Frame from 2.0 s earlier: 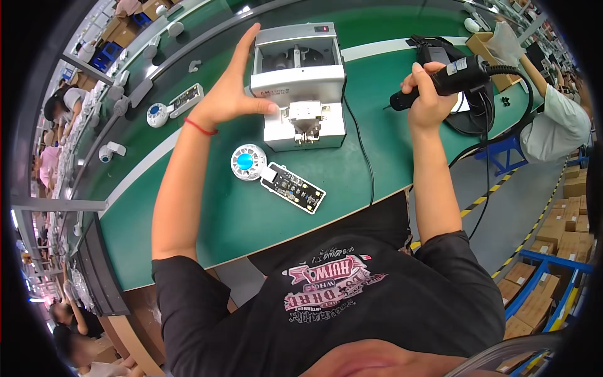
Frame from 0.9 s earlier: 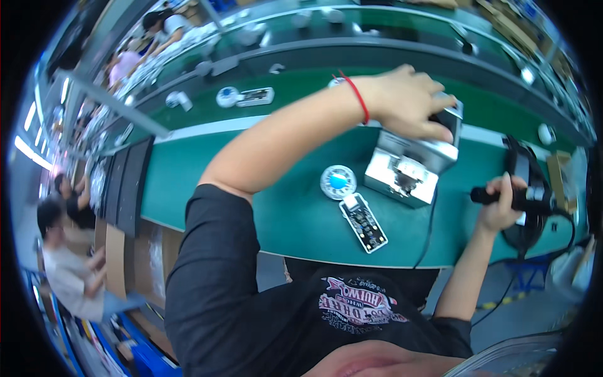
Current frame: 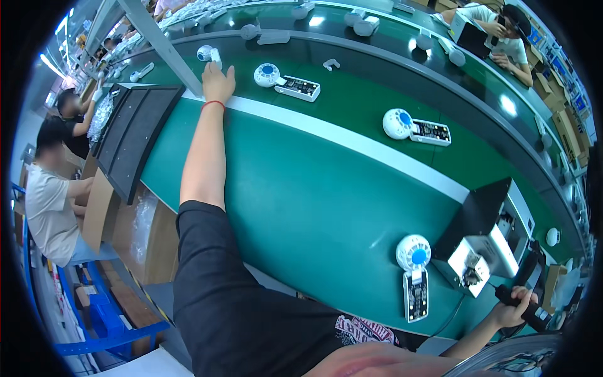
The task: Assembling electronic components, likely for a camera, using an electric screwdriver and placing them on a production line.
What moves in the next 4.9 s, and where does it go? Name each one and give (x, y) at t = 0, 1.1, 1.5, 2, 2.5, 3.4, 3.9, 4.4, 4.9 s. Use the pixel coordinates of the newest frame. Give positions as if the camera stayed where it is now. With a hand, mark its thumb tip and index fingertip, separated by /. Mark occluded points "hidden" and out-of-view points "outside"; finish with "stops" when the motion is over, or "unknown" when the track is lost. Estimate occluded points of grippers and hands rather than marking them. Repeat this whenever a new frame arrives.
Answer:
black electric screwdriver: (523, 307) (523, 307) (516, 316) (514, 311) (515, 315) (517, 317) (521, 312) (508, 329) (517, 308)
silver automatic screw feeder: (485, 236) (485, 236) (485, 236) (485, 236) (494, 231) (496, 202) (471, 184) (481, 202) (481, 205)
left hand: (229, 68)/(213, 63) (309, 86)/(299, 67) (329, 101)/(330, 79) (461, 237)/(501, 173) (480, 212)/(512, 175) (506, 150)/(502, 171) (487, 131)/(490, 152) (501, 132)/(507, 155) (498, 129)/(491, 136)
right hand: (528, 294)/(528, 294) (522, 292)/(526, 291) (517, 296)/(522, 298) (513, 293)/(519, 295) (517, 298)/(523, 296) (518, 304)/(524, 301) (523, 297)/(527, 290) (512, 327)/(520, 309) (514, 316)/(531, 295)

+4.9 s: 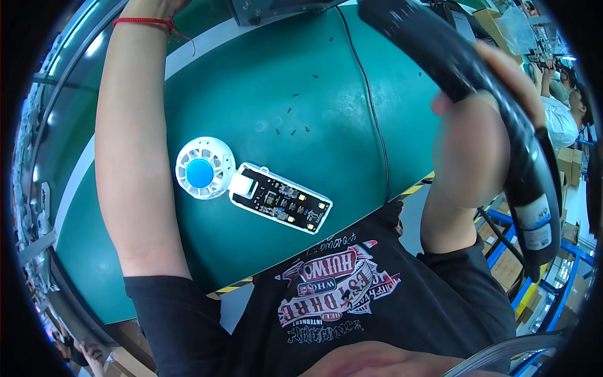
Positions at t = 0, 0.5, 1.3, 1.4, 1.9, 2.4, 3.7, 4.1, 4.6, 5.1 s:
black electric screwdriver: (490, 104) (441, 74) (430, 99) (425, 100) (413, 123) (401, 109) (425, 103) (425, 52) (434, 59) (430, 72)
silver automatic screw feeder: (287, 8) outside (323, 1) (322, 2) (319, 1) (313, 1) (313, 14) (314, 14) (314, 20) (308, 17)
right hand: (496, 126)/(499, 63) (435, 57)/(423, 51) (430, 83)/(418, 80) (425, 85)/(414, 84) (422, 106)/(403, 102) (401, 92)/(389, 95) (430, 82)/(416, 85) (420, 29)/(410, 37) (438, 40)/(428, 48) (433, 55)/(420, 57)

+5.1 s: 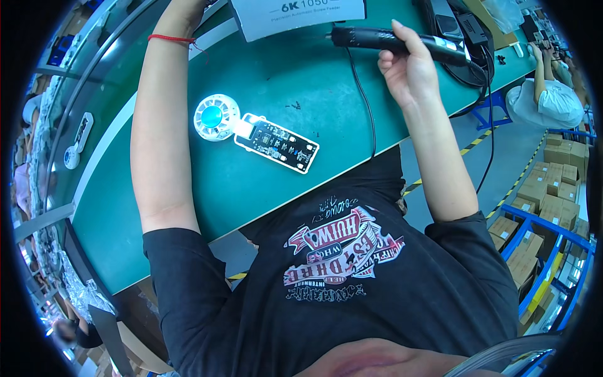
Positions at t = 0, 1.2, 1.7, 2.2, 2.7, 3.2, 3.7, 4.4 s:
black electric screwdriver: (399, 43) (395, 86) (379, 86) (416, 109) (421, 112) (400, 102) (403, 100) (451, 10)
silver automatic screw feeder: (298, 14) (306, 22) (304, 24) (301, 26) (306, 30) stops
white mini fan with exposed circuit board: (252, 133) (252, 133) (252, 133) (252, 133) (252, 133) (240, 139) (224, 147) (224, 148)
right hand: (398, 28)/(390, 33) (388, 73)/(381, 78) (373, 74)/(367, 77) (421, 98)/(405, 93) (418, 104)/(405, 95) (390, 96)/(380, 87) (401, 92)/(388, 82) (480, 8)/outside

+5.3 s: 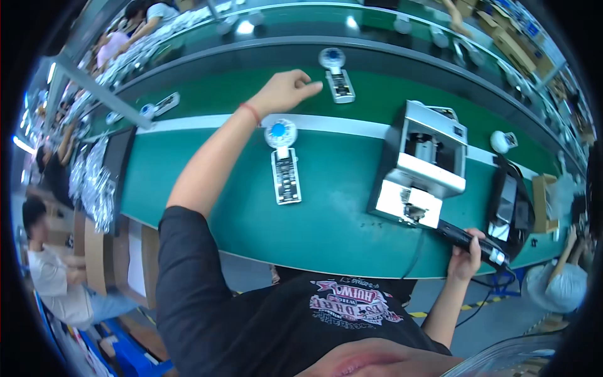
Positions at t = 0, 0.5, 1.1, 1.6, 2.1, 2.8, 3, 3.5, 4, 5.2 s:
black electric screwdriver: (471, 245) (470, 234) (482, 262) (441, 260) (435, 257) (435, 256) (448, 258) (498, 247) (485, 259) (470, 259)
white mini fan with exposed circuit board: (336, 75) (271, 72) (229, 137) stops
left hand: (315, 89)/(307, 86) (280, 84)/(264, 89) (296, 128)/(285, 114) (356, 221)/(359, 217) (362, 219)/(366, 216) (353, 210)/(358, 208) (354, 211)/(358, 209) (359, 220)/(367, 217) (362, 228)/(372, 222) (351, 236)/(357, 233)
right hand: (476, 240)/(473, 231) (481, 232)/(476, 225) (494, 265)/(492, 250) (440, 252)/(440, 244) (432, 248)/(434, 241) (436, 249)/(434, 239) (454, 254)/(449, 241) (505, 239)/(503, 218) (498, 261)/(492, 246) (478, 261)/(476, 248)

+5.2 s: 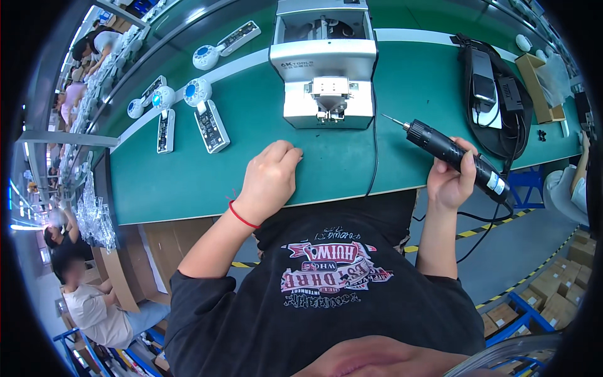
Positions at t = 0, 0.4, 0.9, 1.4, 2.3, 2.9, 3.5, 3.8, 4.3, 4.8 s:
left hand: (294, 162)/(298, 156) (268, 145)/(275, 140) (281, 19)/(287, 18) (292, 164)/(295, 162) (313, 137)/(314, 134) (312, 140)/(317, 133) (300, 144)/(305, 135) (300, 147)/(304, 141) (309, 144)/(315, 137) (310, 144)/(313, 140)

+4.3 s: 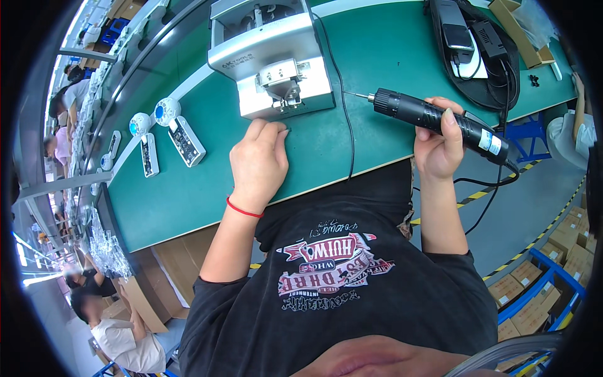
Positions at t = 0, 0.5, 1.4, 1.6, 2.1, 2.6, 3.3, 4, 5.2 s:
black electric screwdriver: (440, 122) (440, 122) (441, 122) (443, 123) (443, 131) (419, 153) outside outside outside
left hand: (278, 138)/(282, 130) (280, 137)/(282, 132) (272, 130)/(269, 122) (190, 26)/(191, 25) (290, 139)/(290, 139) (275, 173)/(272, 184) (175, 113)/(172, 118) (179, 113)/(170, 101) unknown
right hand: (449, 118)/(436, 100) (447, 118)/(436, 101) (442, 116)/(433, 100) (446, 118)/(437, 102) (467, 126)/(446, 105) (444, 144)/(415, 120) outside outside outside

